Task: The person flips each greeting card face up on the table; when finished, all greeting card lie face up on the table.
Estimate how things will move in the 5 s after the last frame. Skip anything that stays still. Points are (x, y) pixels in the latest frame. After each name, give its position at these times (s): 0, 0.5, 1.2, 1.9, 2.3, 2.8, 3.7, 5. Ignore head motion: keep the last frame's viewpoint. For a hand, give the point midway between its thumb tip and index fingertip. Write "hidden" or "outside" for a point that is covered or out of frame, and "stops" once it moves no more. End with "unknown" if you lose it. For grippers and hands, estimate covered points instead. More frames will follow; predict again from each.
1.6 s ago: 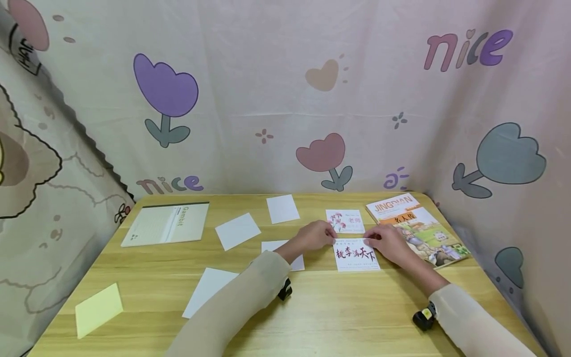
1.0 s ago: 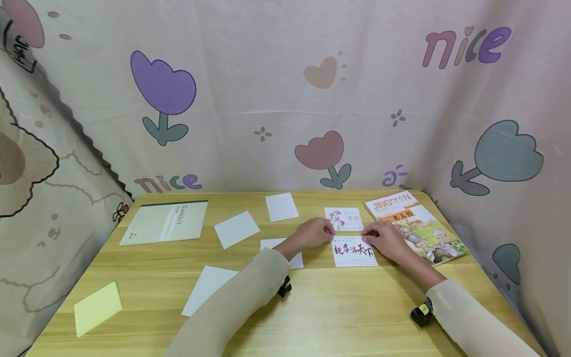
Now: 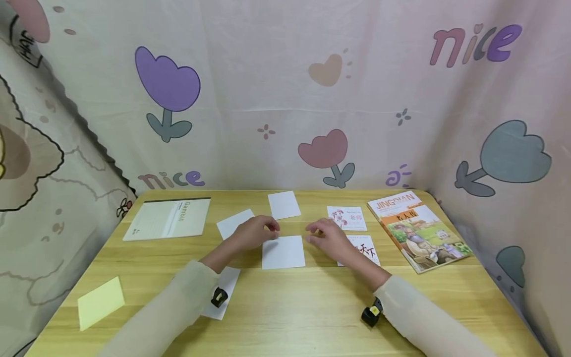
white card with red calligraphy 师恩难忘: (283, 252) (284, 252) (283, 252) (282, 251) (282, 252) (282, 249) (284, 251) (294, 239)
left hand: (272, 236) (263, 243) (262, 245) (261, 245) (260, 244) (261, 239) (271, 220) (281, 237)
right hand: (302, 237) (291, 239) (290, 241) (291, 241) (291, 241) (293, 238) (293, 239) (301, 232)

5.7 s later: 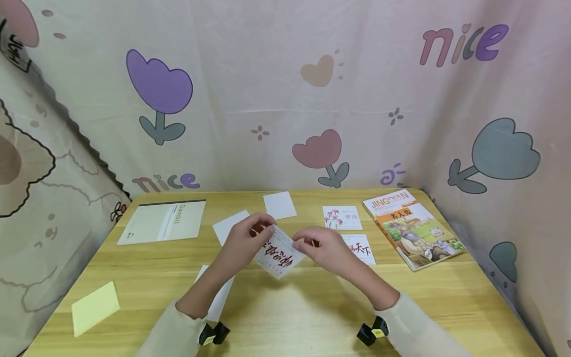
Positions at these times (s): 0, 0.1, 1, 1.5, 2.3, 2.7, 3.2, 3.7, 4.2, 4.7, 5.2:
white card with red calligraphy 师恩难忘: (279, 252) (279, 256) (286, 236) (289, 260) (295, 245) (296, 243) (293, 253) (298, 239) (300, 233) stops
left hand: (270, 230) (274, 233) (266, 223) (281, 241) (270, 231) (264, 231) (269, 239) (276, 227) (277, 223) stops
right hand: (287, 247) (284, 250) (299, 232) (295, 233) (305, 224) (308, 222) (304, 238) (307, 226) (307, 221) stops

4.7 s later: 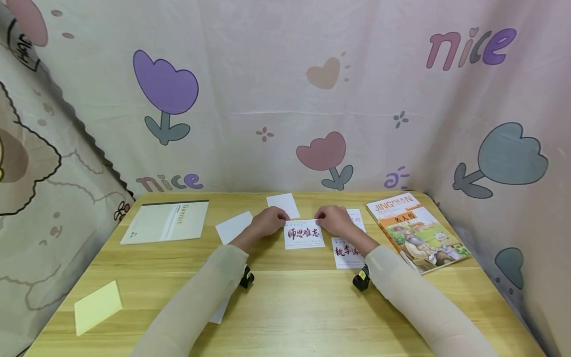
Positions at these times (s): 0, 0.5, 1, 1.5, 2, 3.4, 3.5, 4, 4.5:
white card with red calligraphy 师恩难忘: (303, 234) (305, 236) (308, 246) (308, 250) stops
left hand: (281, 223) (283, 225) (284, 234) (286, 238) (286, 239) (260, 198) (261, 198) stops
right hand: (310, 221) (313, 224) (314, 232) (316, 238) (316, 239) (287, 195) stops

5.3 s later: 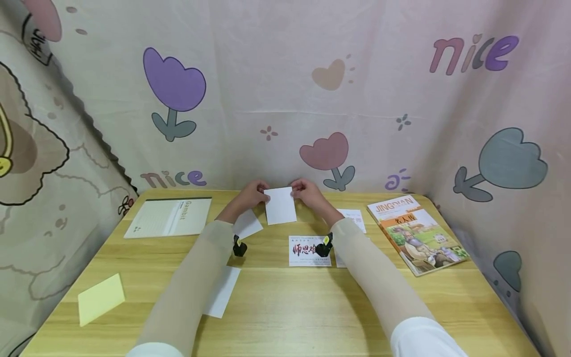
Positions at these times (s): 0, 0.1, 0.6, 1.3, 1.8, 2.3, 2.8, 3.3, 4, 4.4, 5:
white card with red blossom branches: (280, 205) (281, 205) (285, 206) (294, 234) (296, 248) (292, 250) (304, 228) (305, 221) (301, 225) (302, 225) (295, 224)
left hand: (263, 194) (263, 193) (266, 191) (278, 212) (289, 224) (291, 221) (291, 225) (297, 232) (289, 226) (282, 218) (277, 213)
right hand: (285, 190) (286, 189) (293, 188) (302, 218) (294, 239) (297, 242) (310, 223) (309, 216) (303, 215) (313, 207) (314, 205)

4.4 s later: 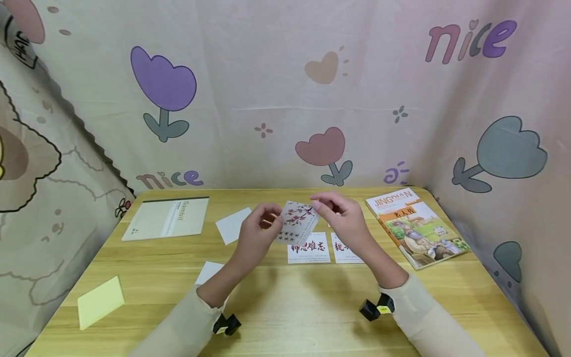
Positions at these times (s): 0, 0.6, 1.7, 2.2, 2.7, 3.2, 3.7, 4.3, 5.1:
white card with red blossom branches: (297, 223) (290, 223) (290, 234) (300, 220) (306, 212) stops
left hand: (277, 217) (271, 212) (278, 219) (270, 211) (281, 199) (283, 199) (284, 203) (284, 204) (267, 203)
right hand: (308, 204) (309, 203) (301, 214) (315, 200) (319, 197) (315, 199) (314, 202) (313, 203) (307, 202)

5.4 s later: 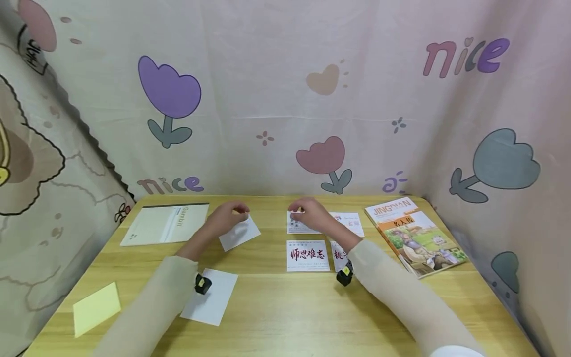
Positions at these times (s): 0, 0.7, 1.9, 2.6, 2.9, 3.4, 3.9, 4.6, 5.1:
left hand: (241, 214) (208, 229) (211, 232) (211, 232) (211, 231) (210, 230) (211, 232) (210, 232) (210, 224)
right hand: (284, 214) (243, 217) (238, 220) (240, 222) (240, 221) (239, 221) (241, 222) (239, 222) (241, 217)

